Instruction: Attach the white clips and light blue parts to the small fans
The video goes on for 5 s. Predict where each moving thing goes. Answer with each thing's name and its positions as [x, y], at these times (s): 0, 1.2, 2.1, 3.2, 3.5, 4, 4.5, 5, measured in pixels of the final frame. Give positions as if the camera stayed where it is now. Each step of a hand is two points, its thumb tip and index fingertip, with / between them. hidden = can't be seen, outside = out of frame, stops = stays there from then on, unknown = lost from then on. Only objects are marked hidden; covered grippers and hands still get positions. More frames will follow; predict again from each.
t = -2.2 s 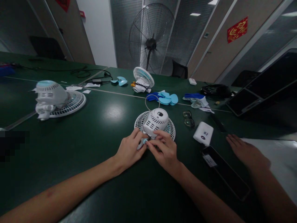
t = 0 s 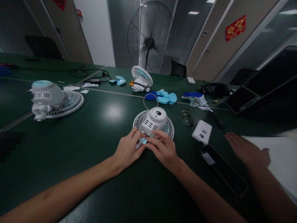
small white fan with dark hole on top: [154, 123] [154, 123] [150, 124] [107, 92] stops
light blue knob: [144, 141] [144, 141] [131, 126] [102, 97] stops
white forked clip: [40, 112] [40, 112] [40, 112] [47, 109] hidden hidden hidden hidden
left hand: [144, 142]/[145, 138] [144, 142]/[145, 138] [133, 129]/[135, 126] [55, 110]/[49, 101] [55, 107]/[50, 103] [58, 105]/[50, 100] [71, 107]/[58, 102] [72, 106]/[60, 100]

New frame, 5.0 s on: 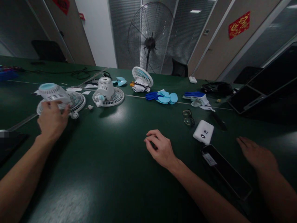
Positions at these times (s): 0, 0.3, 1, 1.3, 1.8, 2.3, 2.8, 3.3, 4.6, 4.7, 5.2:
small white fan with light blue cap: [58, 101] [60, 107] [134, 135] [147, 127] stops
white forked clip: hidden hidden hidden hidden hidden [147, 170] [148, 166] [118, 136] [136, 147] [137, 146] [138, 145]
small white bolt: [90, 107] [90, 107] [90, 107] [90, 107] [109, 128] [136, 159] [161, 138] hidden [151, 144] [152, 144] [147, 140]
left hand: [73, 106]/[62, 101] [77, 110]/[70, 106] [133, 161]/[138, 160] [149, 149]/[151, 146] [106, 121]/[108, 115] [136, 161]/[143, 159] [151, 179]/[153, 161] [121, 140]/[120, 128] [138, 154]/[135, 143] stops
right hand: [147, 141]/[145, 142] [147, 141]/[145, 142] [159, 131]/[155, 128] [165, 130]/[161, 125] [164, 134]/[158, 131] [146, 159]/[140, 150] [165, 138]/[157, 136] [156, 137]/[150, 138] [146, 143]/[146, 141] [146, 144]/[146, 141] [151, 145]/[145, 139]

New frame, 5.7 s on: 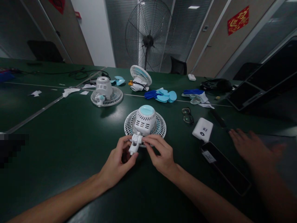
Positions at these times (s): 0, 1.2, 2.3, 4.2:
left hand: [136, 153]/[134, 139] [135, 149]/[142, 140] stops
right hand: [148, 144]/[141, 140] [142, 146]/[141, 143] [145, 146]/[141, 144] [169, 151]/[166, 147]

